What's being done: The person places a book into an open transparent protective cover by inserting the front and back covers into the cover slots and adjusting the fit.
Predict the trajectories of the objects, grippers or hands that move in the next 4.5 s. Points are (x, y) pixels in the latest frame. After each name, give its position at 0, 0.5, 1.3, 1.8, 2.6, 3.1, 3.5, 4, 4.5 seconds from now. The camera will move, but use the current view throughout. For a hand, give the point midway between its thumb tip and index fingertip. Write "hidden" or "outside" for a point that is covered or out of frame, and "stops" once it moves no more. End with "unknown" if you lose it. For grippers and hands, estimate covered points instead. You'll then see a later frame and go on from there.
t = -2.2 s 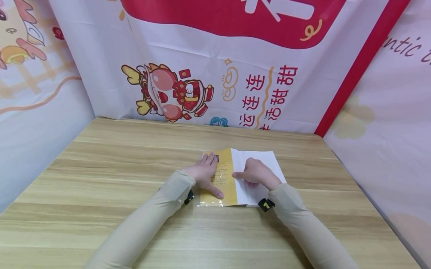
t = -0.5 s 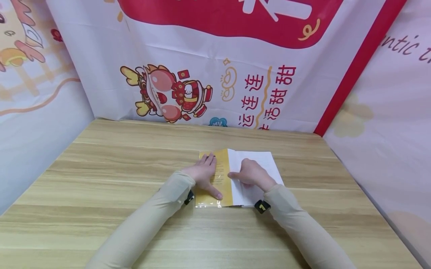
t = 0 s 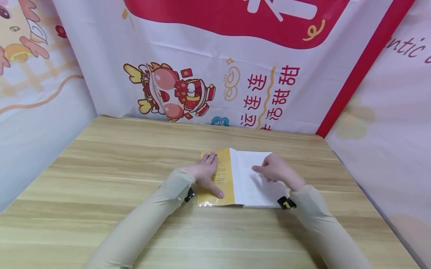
right hand: (254, 172) (272, 171) (269, 171) (263, 168) (245, 171) (243, 178) (239, 178) (238, 165) (262, 175)

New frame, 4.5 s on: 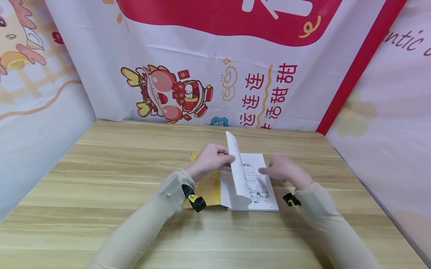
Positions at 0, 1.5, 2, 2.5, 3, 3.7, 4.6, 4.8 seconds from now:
yellow paperback book: (230, 181) (227, 182) (222, 182) (225, 175) (220, 172) (217, 170) stops
left hand: (232, 159) (233, 162) (234, 162) (218, 155) (195, 149) (197, 145) (197, 141) (198, 139)
right hand: (262, 174) (259, 179) (254, 177) (248, 163) (227, 157) (229, 156) (222, 159) (217, 163)

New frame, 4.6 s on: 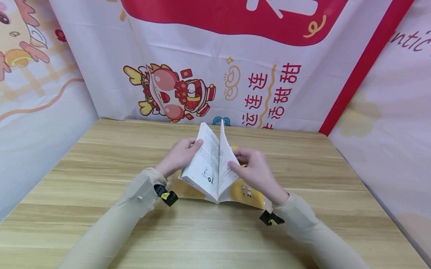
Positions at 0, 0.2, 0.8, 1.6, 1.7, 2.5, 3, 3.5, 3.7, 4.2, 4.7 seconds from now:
transparent plastic book cover: (265, 199) (265, 199) (260, 175) (260, 165) (261, 164) (270, 188) (251, 189) stops
left hand: (200, 141) (201, 139) (207, 146) (193, 156) (192, 156) (189, 162) (190, 164) (186, 169) (189, 168) (193, 163) (188, 162)
right hand: (225, 160) (220, 163) (211, 170) (220, 172) (228, 169) (248, 158) (251, 150) (249, 148) (250, 148) (247, 150) (244, 152)

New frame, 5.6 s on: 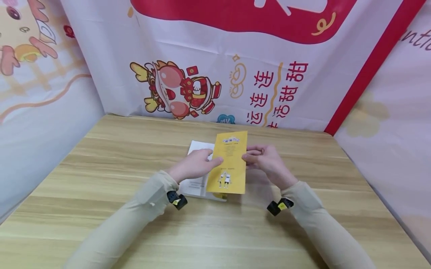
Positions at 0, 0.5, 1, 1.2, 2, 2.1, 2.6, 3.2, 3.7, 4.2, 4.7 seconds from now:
left hand: (217, 157) (225, 166) (230, 168) (231, 169) (230, 159) (231, 159) (236, 161) (235, 164) (233, 166) stops
right hand: (239, 153) (235, 155) (234, 156) (233, 157) (243, 158) (246, 158) (245, 172) (245, 175) stops

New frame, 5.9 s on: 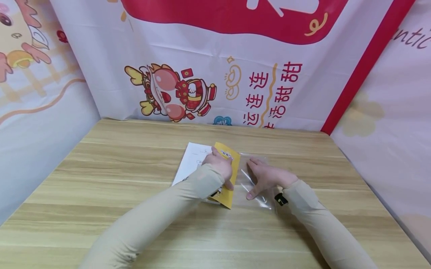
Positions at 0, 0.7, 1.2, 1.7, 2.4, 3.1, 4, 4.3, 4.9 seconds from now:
left hand: (223, 166) (229, 172) (227, 165) (223, 175) stops

